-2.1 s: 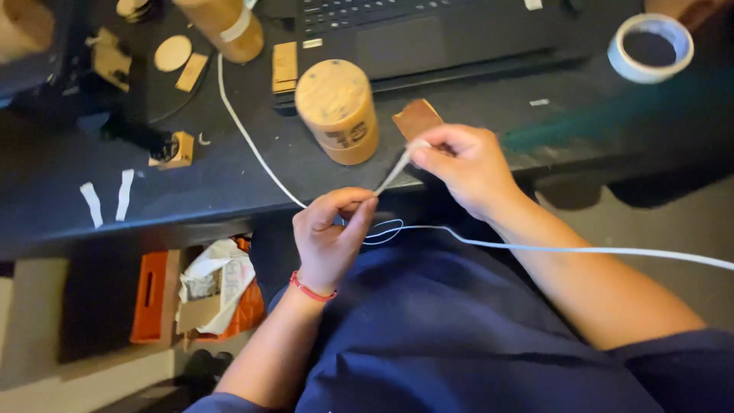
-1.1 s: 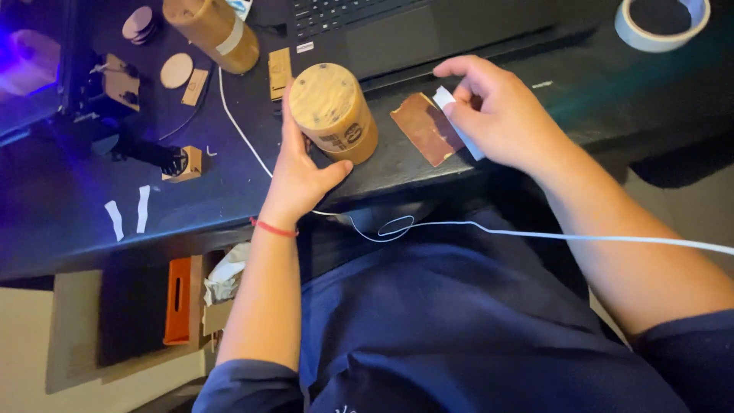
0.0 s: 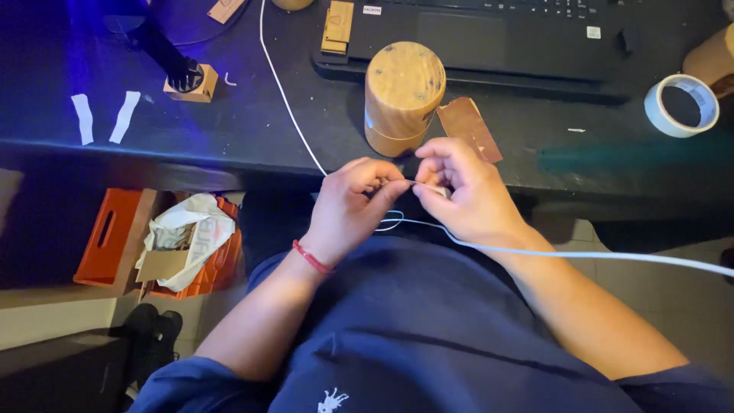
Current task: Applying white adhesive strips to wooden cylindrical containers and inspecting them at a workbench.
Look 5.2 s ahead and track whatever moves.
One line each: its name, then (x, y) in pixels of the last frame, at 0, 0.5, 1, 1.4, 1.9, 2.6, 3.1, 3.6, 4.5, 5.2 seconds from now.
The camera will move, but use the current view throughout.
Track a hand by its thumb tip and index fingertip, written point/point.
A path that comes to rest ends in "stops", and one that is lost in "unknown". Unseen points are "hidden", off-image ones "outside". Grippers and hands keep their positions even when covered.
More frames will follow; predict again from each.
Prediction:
white adhesive tape strip: (413, 184) (396, 156) (397, 152) (397, 151) (397, 148) stops
left hand: (410, 190)/(402, 178) (377, 153)/(378, 150) (375, 151)/(368, 134) (370, 138)/(358, 130) (370, 132)/(359, 125) (368, 132)/(360, 119) (374, 150)/(368, 68) (394, 156)/(399, 79) stops
right hand: (421, 187)/(420, 152) (415, 171)/(425, 158) (417, 160)/(422, 161) (414, 166)/(418, 171) (414, 163)/(417, 170) (419, 159)/(422, 167) (423, 153)/(426, 162) (422, 146)/(426, 154) stops

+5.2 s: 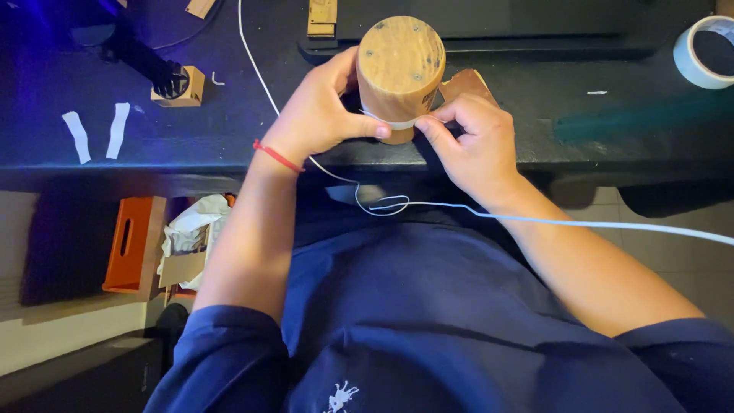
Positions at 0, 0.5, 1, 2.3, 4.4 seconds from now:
wooden cylindrical container with engraved bearded face: (399, 78) (397, 77) (393, 74) (391, 76) (263, 120)
white adhesive tape strip: (398, 124) (395, 125) (390, 122) (392, 123) (276, 126)
left hand: (396, 137)/(388, 54) (400, 147)/(383, 44) (420, 128)/(377, 43) (411, 132)/(373, 45) (248, 140)/(257, 78)
right hand: (419, 120)/(432, 129) (417, 120)/(431, 128) (416, 116)/(433, 119) (440, 101)/(444, 71) unknown

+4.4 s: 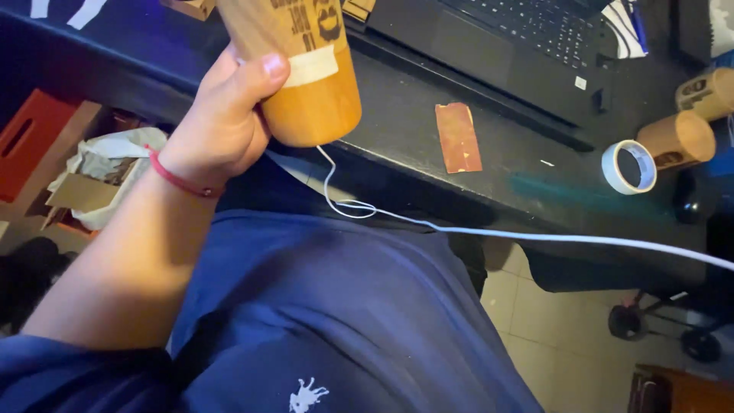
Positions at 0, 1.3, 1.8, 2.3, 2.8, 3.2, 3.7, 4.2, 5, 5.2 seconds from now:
wooden cylindrical container with engraved bearded face: (296, 57) (315, 127) (382, 84) (440, 89) (461, 108) (403, 109) (426, 95) (442, 78) (417, 82) (417, 84)
white adhesive tape strip: (307, 68) (264, 129) (329, 82) (416, 119) (440, 150) (349, 117) (395, 125) (413, 115) (386, 129) (415, 147)
white adhesive tape strip: hidden (366, 149) (430, 102) (437, 109) (444, 117) (449, 124) hidden hidden hidden hidden
left hand: (283, 65)/(304, 18) (240, 92)/(391, 94) (319, 39)/(450, 67) (357, 66)/(422, 40) (404, 82)/(437, 36) (360, 40)/(412, 72) (346, 51)/(395, 69) (397, 62)/(410, 37) (368, 145)/(356, 156) (396, 179)/(396, 182)

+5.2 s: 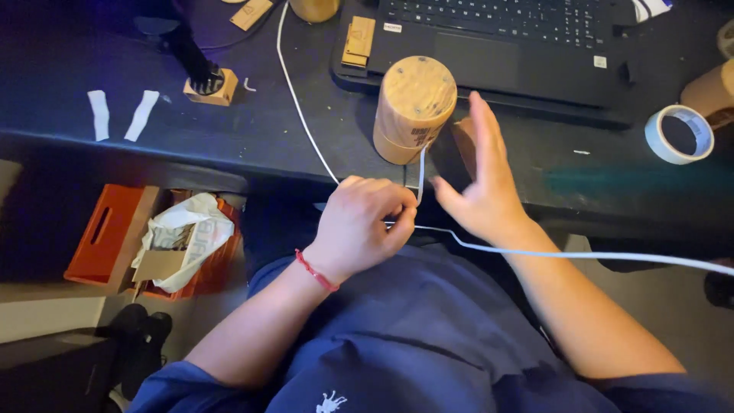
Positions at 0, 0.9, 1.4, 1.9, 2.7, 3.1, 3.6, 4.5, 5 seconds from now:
white adhesive tape strip: (422, 174) (531, 132) (430, 127) (434, 125) (436, 126) (435, 129) (438, 129) (443, 130) (631, 120)
left hand: (409, 209)/(410, 213) (394, 156)/(385, 68) (368, 119)/(388, 106) (369, 116)/(382, 113) (370, 115)/(377, 115) (371, 107)/(374, 115) (369, 114)/(365, 123) unknown
right hand: (434, 178)/(470, 110) (524, 111)/(515, 120) (449, 111)/(431, 118) (454, 113)/(441, 123) (455, 114)/(441, 122) (455, 119)/(444, 125) (452, 119)/(444, 131) (461, 118)/(455, 131) (653, 102)/(623, 90)

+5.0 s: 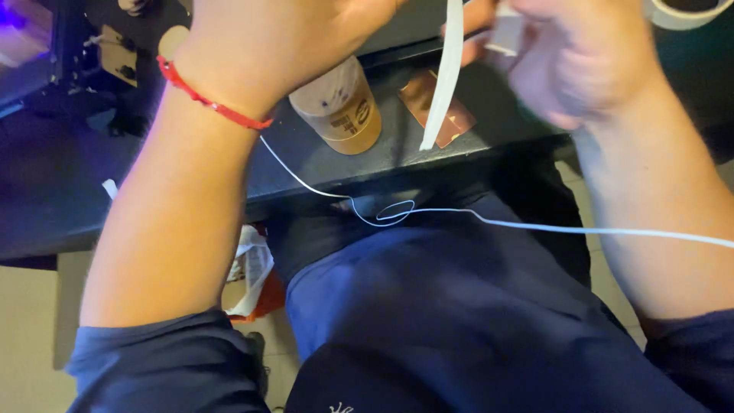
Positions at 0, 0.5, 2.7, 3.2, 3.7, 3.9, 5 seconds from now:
wooden cylindrical container with engraved bearded face: (338, 106) (338, 106) (355, 106) (362, 101) (363, 100) (358, 94) (312, 151)
white adhesive tape strip: (505, 32) (537, 56) hidden hidden (589, 81) (583, 84) hidden
white adhesive tape strip: hidden (500, 68) hidden hidden (534, 99) (529, 101) hidden
right hand: (516, 3)/(483, 4) (520, 33)/(524, 26) unknown

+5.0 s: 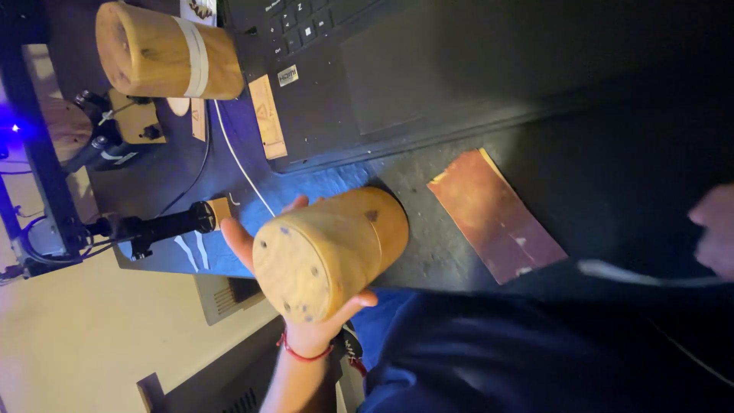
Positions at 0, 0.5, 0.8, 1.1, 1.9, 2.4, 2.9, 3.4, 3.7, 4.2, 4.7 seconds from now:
wooden cylindrical container with engraved bearded face: (330, 252) (337, 273) (334, 262) (321, 242) (326, 223) (326, 223) (326, 223) (311, 226) (312, 213) stops
white adhesive tape strip: hidden hidden hidden (688, 306) (460, 372) (537, 320) (469, 343) (389, 265) (362, 271) (367, 208) (354, 210)
white adhesive tape strip: hidden hidden hidden (661, 219) (403, 387) (405, 334) (442, 359) (385, 291) (369, 296) (377, 248) (369, 247)
left hand: (222, 234)/(288, 208) (242, 245)/(316, 214) (238, 240)/(304, 205) (360, 310)/(214, 229) outside/(380, 402) (349, 361)/(353, 362) (425, 375)/(426, 365) (365, 309)/(198, 286) (372, 288)/(202, 262) (373, 273)/(209, 250) (362, 277)/(212, 251)

